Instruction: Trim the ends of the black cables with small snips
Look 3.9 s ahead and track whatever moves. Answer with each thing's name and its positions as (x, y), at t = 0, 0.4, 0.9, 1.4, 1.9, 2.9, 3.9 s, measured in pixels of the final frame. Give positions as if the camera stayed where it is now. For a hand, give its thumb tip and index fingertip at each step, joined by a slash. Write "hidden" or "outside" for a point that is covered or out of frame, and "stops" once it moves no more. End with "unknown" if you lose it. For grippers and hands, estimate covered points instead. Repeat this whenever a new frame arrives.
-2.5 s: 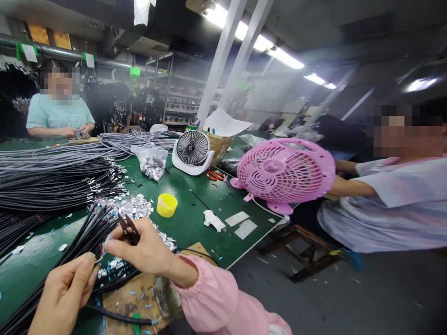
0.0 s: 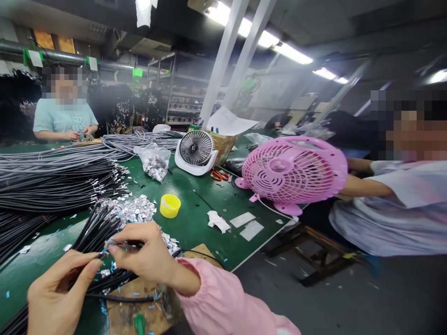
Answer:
small dark snips: (131, 246) (130, 240) (126, 230) (132, 242) (136, 227) (136, 221) (134, 238)
single black cable: (119, 299) (120, 298) (121, 304) (119, 306) (124, 307) (126, 306) (120, 298)
left hand: (105, 258)/(98, 265) (95, 257)/(96, 274) (107, 260)/(93, 282) (99, 251)/(91, 280) (111, 252)/(105, 280) (107, 254)/(102, 282) (108, 262)/(103, 273)
right hand: (107, 254)/(108, 258) (104, 253)/(111, 259) (99, 262)/(104, 246) (104, 247)/(96, 235) (94, 249)/(102, 236) (106, 233)/(101, 235) (104, 257)/(99, 239)

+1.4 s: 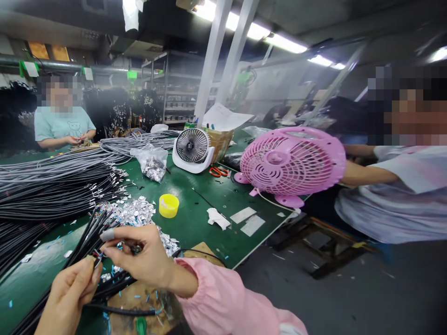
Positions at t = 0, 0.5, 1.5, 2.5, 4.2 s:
small dark snips: (130, 246) (133, 231) (133, 224) (132, 242) (121, 213)
left hand: (96, 257)/(92, 287) (108, 257)/(104, 286) (104, 259)/(102, 288) (106, 267)/(103, 279) unknown
right hand: (101, 253)/(94, 241) (90, 255)/(100, 242) (102, 239)/(99, 241) (102, 262)/(97, 244) (126, 217)/(118, 215)

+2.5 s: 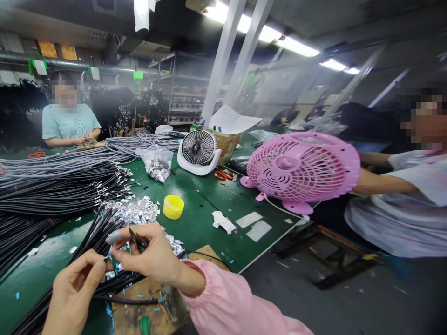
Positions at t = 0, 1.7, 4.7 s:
small dark snips: (138, 240) (125, 211) (134, 230)
right hand: (107, 259)/(103, 241) (130, 215)/(122, 213) (136, 234)/(125, 238)

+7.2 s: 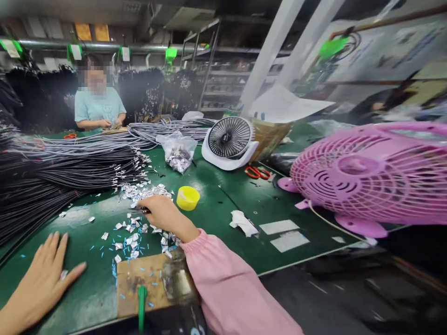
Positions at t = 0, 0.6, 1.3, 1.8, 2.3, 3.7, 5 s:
small dark snips: (142, 208) (156, 195) (145, 213) (145, 214) (142, 213) (140, 215) (154, 195)
bundle of black cables: hidden hidden hidden (48, 171) hidden outside (40, 195)
right hand: (147, 210)/(139, 212) (158, 200)/(149, 198) (152, 214)/(145, 218) (149, 214)/(144, 217) (148, 213)/(142, 216) (146, 218)/(138, 218) (156, 197)/(149, 198)

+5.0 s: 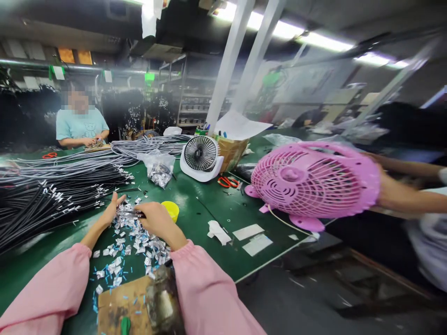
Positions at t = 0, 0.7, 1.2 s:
right hand: (140, 217)/(133, 217) (140, 210)/(133, 205) (141, 212)/(135, 211)

